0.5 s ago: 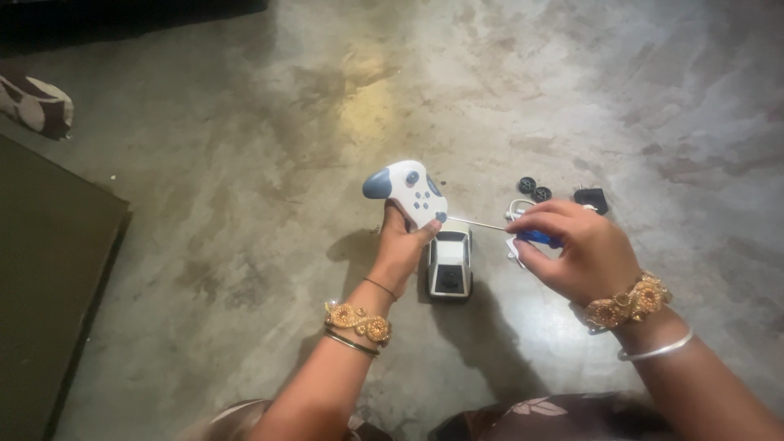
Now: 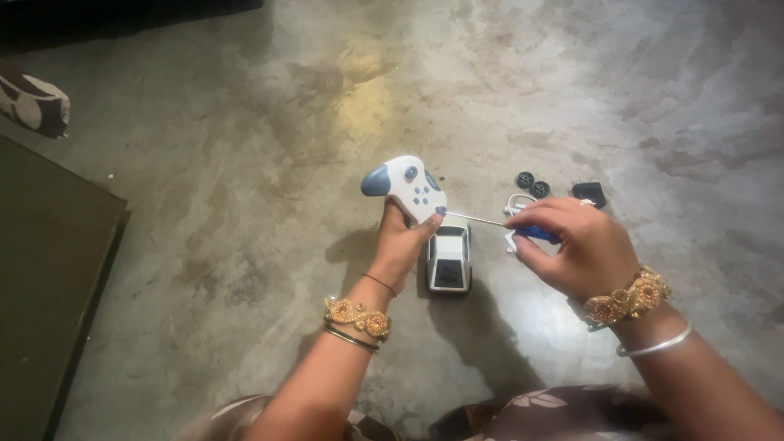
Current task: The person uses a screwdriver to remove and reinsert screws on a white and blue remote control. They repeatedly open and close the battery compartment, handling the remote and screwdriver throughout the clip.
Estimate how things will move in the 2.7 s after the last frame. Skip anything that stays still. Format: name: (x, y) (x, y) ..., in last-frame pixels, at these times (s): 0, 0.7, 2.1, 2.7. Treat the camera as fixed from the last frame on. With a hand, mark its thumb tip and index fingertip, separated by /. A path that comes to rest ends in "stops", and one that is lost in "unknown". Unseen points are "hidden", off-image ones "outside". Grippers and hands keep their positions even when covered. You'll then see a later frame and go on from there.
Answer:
white and blue remote control: (410, 187) (417, 193) (479, 198) (480, 199)
blue-handled screwdriver: (512, 227) (509, 236) (490, 251) (490, 251)
left hand: (438, 217)/(418, 190) (439, 223)/(420, 198) (477, 222)/(469, 210) (454, 199)/(455, 182)
right hand: (512, 241)/(509, 226) (510, 245)/(503, 233) (524, 193)/(509, 177) (523, 193)/(504, 174)

